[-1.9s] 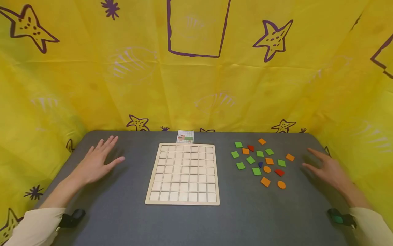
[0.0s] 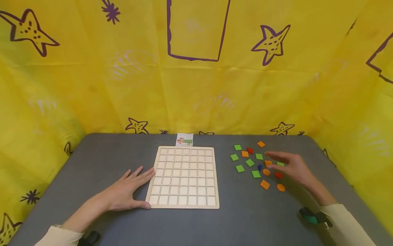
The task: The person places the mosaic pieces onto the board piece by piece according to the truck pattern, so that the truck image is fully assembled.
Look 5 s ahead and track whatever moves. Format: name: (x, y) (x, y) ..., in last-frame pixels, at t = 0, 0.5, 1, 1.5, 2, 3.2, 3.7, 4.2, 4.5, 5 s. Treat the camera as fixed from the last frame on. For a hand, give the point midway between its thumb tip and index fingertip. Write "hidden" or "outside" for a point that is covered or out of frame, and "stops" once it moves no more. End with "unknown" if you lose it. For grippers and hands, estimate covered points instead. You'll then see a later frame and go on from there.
green square tile: (256, 174) (256, 174) (256, 174) (256, 174) (255, 174) (240, 169) (232, 169) (222, 170) (220, 168) (212, 172)
right hand: (267, 162) (257, 168) (253, 171) (254, 176) (254, 176) (240, 171) (229, 171) (219, 172) (217, 170) (209, 174)

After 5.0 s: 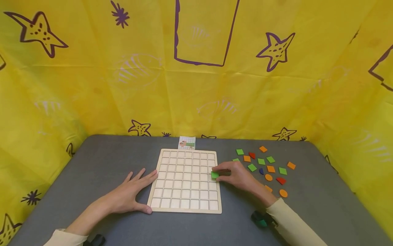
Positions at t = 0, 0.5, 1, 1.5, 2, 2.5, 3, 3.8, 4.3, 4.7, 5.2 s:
green square tile: (242, 173) (242, 173) (242, 173) (242, 173) (242, 173) (242, 173) (242, 173) (240, 173) (234, 175) (226, 177) (218, 182)
right hand: (212, 177) (209, 179) (209, 179) (222, 168) (232, 164) (242, 168) (242, 173) (240, 173) (234, 175) (225, 177) (217, 182)

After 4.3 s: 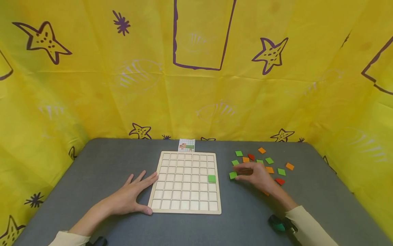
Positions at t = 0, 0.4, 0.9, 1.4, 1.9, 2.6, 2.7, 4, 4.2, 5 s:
green square tile: (233, 176) (225, 178) (217, 182) (213, 186) stops
right hand: (233, 175) (224, 178) (216, 182) (211, 186) (210, 188) (212, 185) (213, 184) (242, 168) (246, 168) (250, 168)

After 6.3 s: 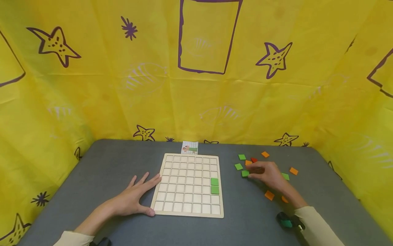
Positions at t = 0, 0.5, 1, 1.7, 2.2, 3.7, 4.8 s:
green square tile: (245, 174) (237, 174) (228, 172) (213, 177) (207, 180) stops
right hand: (246, 174) (238, 174) (228, 172) (211, 178) (205, 181) (217, 171) (238, 166)

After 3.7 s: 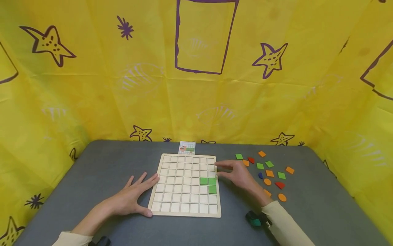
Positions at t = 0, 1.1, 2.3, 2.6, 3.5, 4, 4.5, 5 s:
green square tile: (235, 166) (235, 166) (234, 167) (230, 170) (216, 177) (209, 185) (204, 189) (204, 190)
right hand: (214, 171) (235, 166) (234, 168) (230, 170) (216, 178) (207, 186) (203, 191) (203, 189)

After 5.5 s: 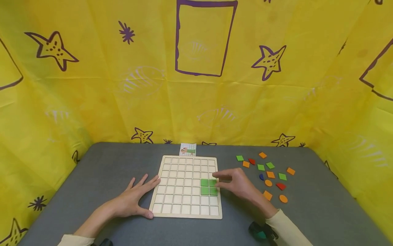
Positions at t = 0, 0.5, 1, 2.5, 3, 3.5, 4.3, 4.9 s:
green square tile: (282, 176) (282, 176) hidden (285, 177) (285, 177) (280, 174) (254, 169) (234, 171)
right hand: (212, 182) (228, 174) (254, 169) (286, 177) (286, 177) (281, 175) (255, 171) (234, 173)

